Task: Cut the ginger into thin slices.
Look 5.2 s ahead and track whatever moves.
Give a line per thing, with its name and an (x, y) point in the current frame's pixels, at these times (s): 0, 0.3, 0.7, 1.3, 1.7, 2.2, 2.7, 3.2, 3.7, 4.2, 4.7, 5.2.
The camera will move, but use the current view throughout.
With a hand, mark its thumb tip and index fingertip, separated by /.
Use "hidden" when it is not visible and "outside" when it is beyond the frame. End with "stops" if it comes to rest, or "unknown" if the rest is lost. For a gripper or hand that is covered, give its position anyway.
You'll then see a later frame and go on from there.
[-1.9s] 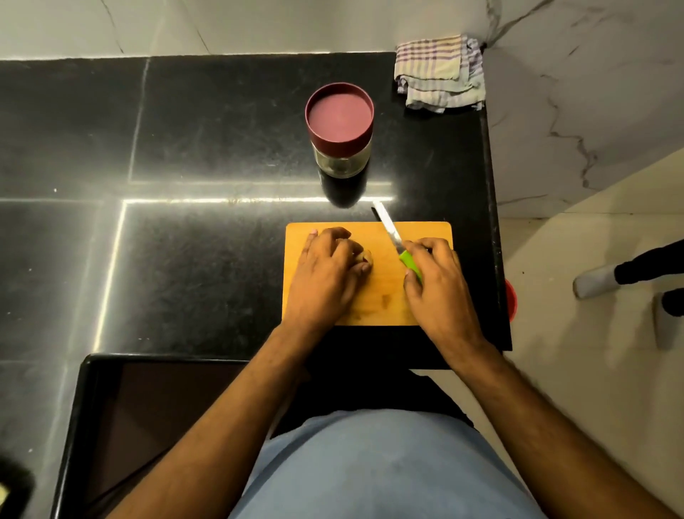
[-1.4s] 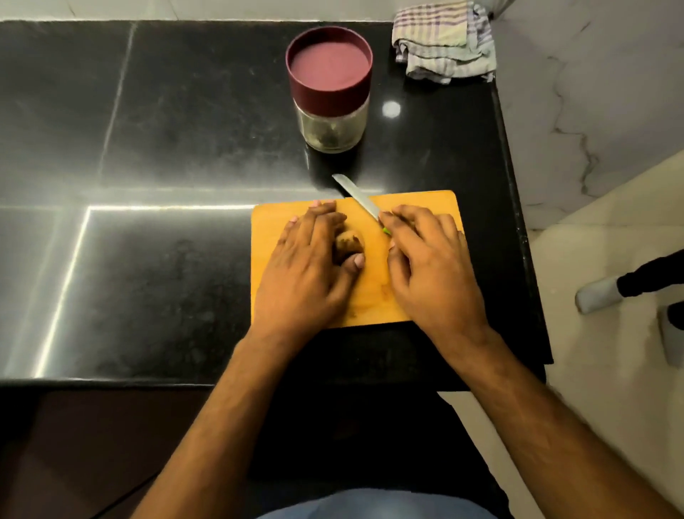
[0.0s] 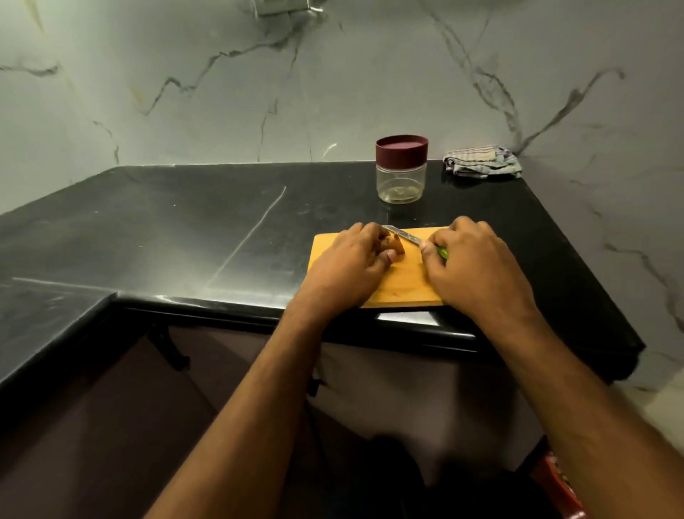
green-handled knife: (415, 240) (416, 240) (416, 239) (411, 227) (423, 258) (420, 248) (405, 253) (395, 248) (391, 245) (398, 247) (399, 243) (398, 254)
piece of ginger root: (391, 245) (392, 246) (391, 245) (386, 241) (383, 244) stops
left hand: (395, 250)/(390, 236) (387, 248)/(387, 238) (387, 246)/(387, 239) (388, 245)/(383, 231) (381, 243)/(382, 231) (376, 245)/(378, 232) (377, 242)/(378, 232) (376, 238)/(375, 235) (366, 236)/(371, 240) (374, 239)/(378, 239) (373, 240)/(379, 243) (374, 236)/(378, 234)
right hand: (424, 239)/(432, 245) (422, 239)/(431, 238) (423, 238)/(428, 235) (427, 242)/(426, 223) (435, 262)/(423, 242) (418, 254)/(416, 232) (415, 261)/(406, 254) (401, 255)/(396, 241) (398, 251)/(391, 223) (406, 254)/(396, 229) (408, 249)/(398, 226) (403, 260)/(393, 252)

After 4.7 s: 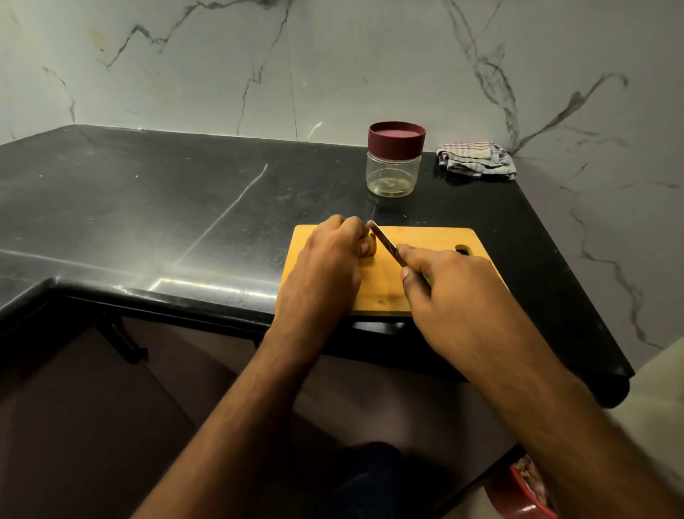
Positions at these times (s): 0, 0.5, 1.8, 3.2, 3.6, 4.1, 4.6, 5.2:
green-handled knife: (390, 247) (387, 258) (389, 254) (383, 256) (378, 256) (384, 261) (386, 259) (379, 255)
piece of ginger root: (368, 244) (368, 245) (363, 243) (360, 246) (356, 248) stops
left hand: (360, 238)/(366, 242) (362, 235)/(366, 232) (361, 241)/(364, 230) (368, 251)/(365, 237) (363, 257)/(360, 242) (366, 253)/(360, 236) stops
right hand: (400, 256)/(390, 227) (393, 265)/(382, 254) (395, 262)/(385, 230) (388, 267)/(383, 243) (383, 265)/(377, 239) (380, 271)/(378, 247) (393, 268)/(384, 235) (389, 264)/(381, 233)

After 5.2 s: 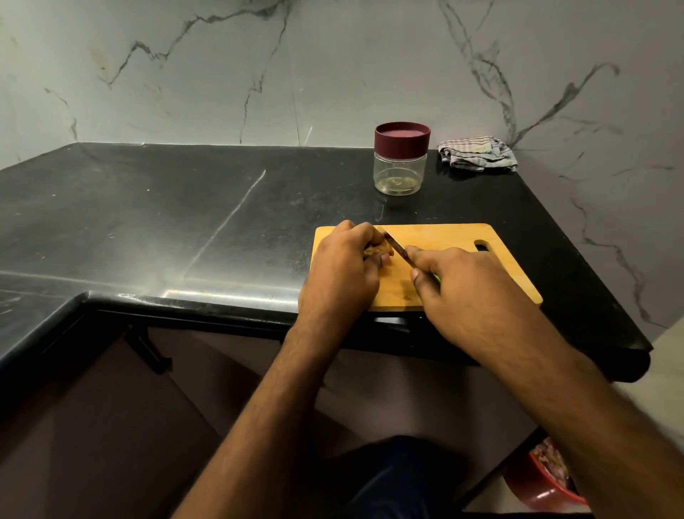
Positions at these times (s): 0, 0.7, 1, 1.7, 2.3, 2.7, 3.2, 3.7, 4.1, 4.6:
green-handled knife: (402, 251) (407, 231) (402, 256) (405, 253) (402, 253) (390, 241) (400, 248) (394, 247) (393, 249) (403, 262)
right hand: (413, 259)/(402, 230) (420, 241)/(409, 212) (411, 261)/(399, 236) (416, 262)/(408, 231) (412, 262)/(404, 230) (404, 250)/(390, 226) (411, 253)/(401, 227) (401, 250)/(388, 247) (396, 248)/(387, 252) (411, 271)/(398, 256)

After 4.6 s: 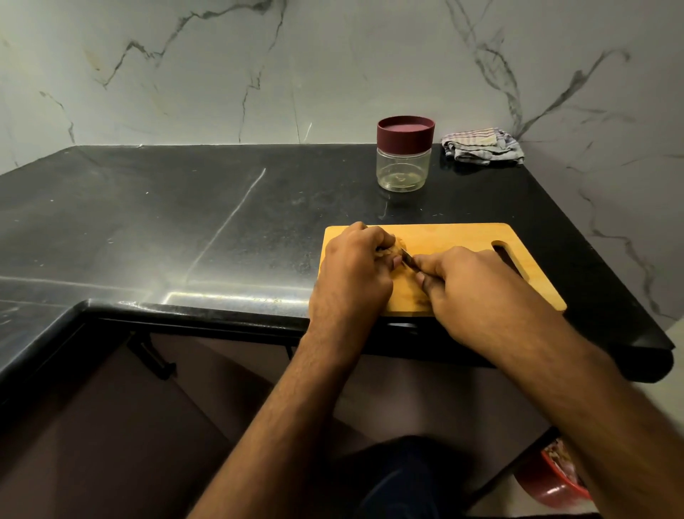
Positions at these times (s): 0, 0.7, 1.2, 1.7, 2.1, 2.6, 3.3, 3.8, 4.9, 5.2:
green-handled knife: (410, 262) (427, 274) (455, 254) (426, 268) (427, 263) (426, 261) (413, 253) (415, 254) (411, 255) (429, 276)
right hand: (420, 271)/(405, 255) (445, 302)/(433, 277) (469, 267)/(456, 248) (437, 270)/(423, 249) (439, 272)/(429, 238) (441, 272)/(430, 237) (423, 261)/(409, 248) (424, 258)/(411, 258) (423, 283)/(414, 265) (447, 304)/(431, 284)

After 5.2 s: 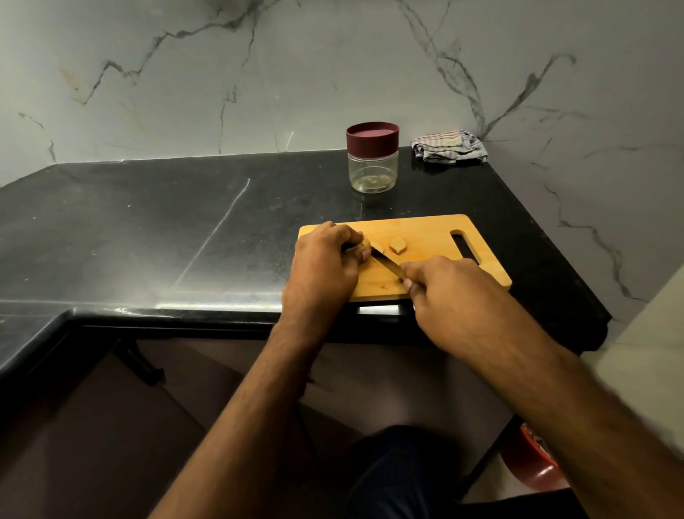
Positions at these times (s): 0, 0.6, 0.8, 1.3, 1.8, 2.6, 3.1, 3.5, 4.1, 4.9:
green-handled knife: (392, 266) (386, 248) (396, 232) (382, 249) (381, 251) (379, 251) (375, 245) (373, 246) (375, 253) (374, 253)
right hand: (409, 291)/(395, 274) (397, 257)/(388, 237) (409, 245)/(402, 225) (393, 255)/(384, 231) (391, 265)/(382, 234) (389, 278)/(383, 231) (385, 263)/(376, 231) (384, 268)/(375, 248) (384, 264)/(377, 258) (380, 278)/(372, 253)

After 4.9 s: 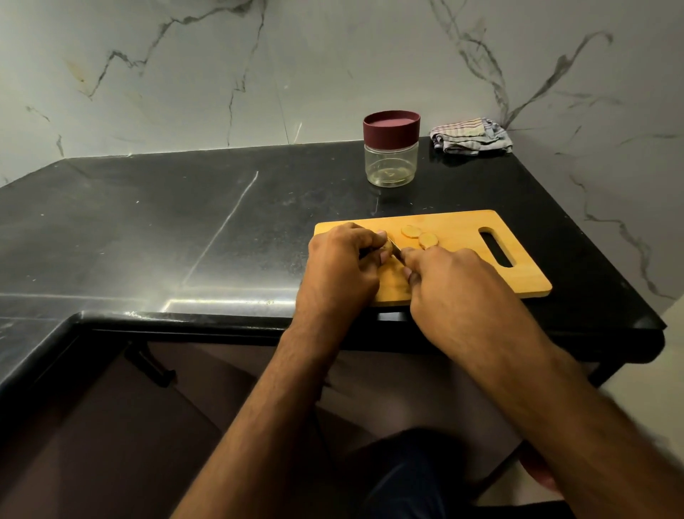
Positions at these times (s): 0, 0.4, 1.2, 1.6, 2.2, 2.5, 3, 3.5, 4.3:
green-handled knife: (398, 254) (399, 254) (413, 267) (424, 258) (420, 248) (409, 261) (412, 254) (408, 252) (397, 244)
left hand: (381, 247)/(386, 238) (382, 247)/(386, 239) (390, 245)/(388, 231) (390, 250)/(388, 234) (391, 249)/(386, 228) (391, 251)/(385, 228) (392, 255)/(390, 236) (389, 253)/(389, 240) (383, 256)/(386, 256)
right hand: (405, 282)/(396, 253) (409, 281)/(398, 255) (433, 302)/(418, 270) (443, 278)/(429, 252) (439, 264)/(426, 234) (423, 271)/(409, 248) (423, 264)/(413, 232) (419, 267)/(410, 229) (411, 281)/(401, 236)

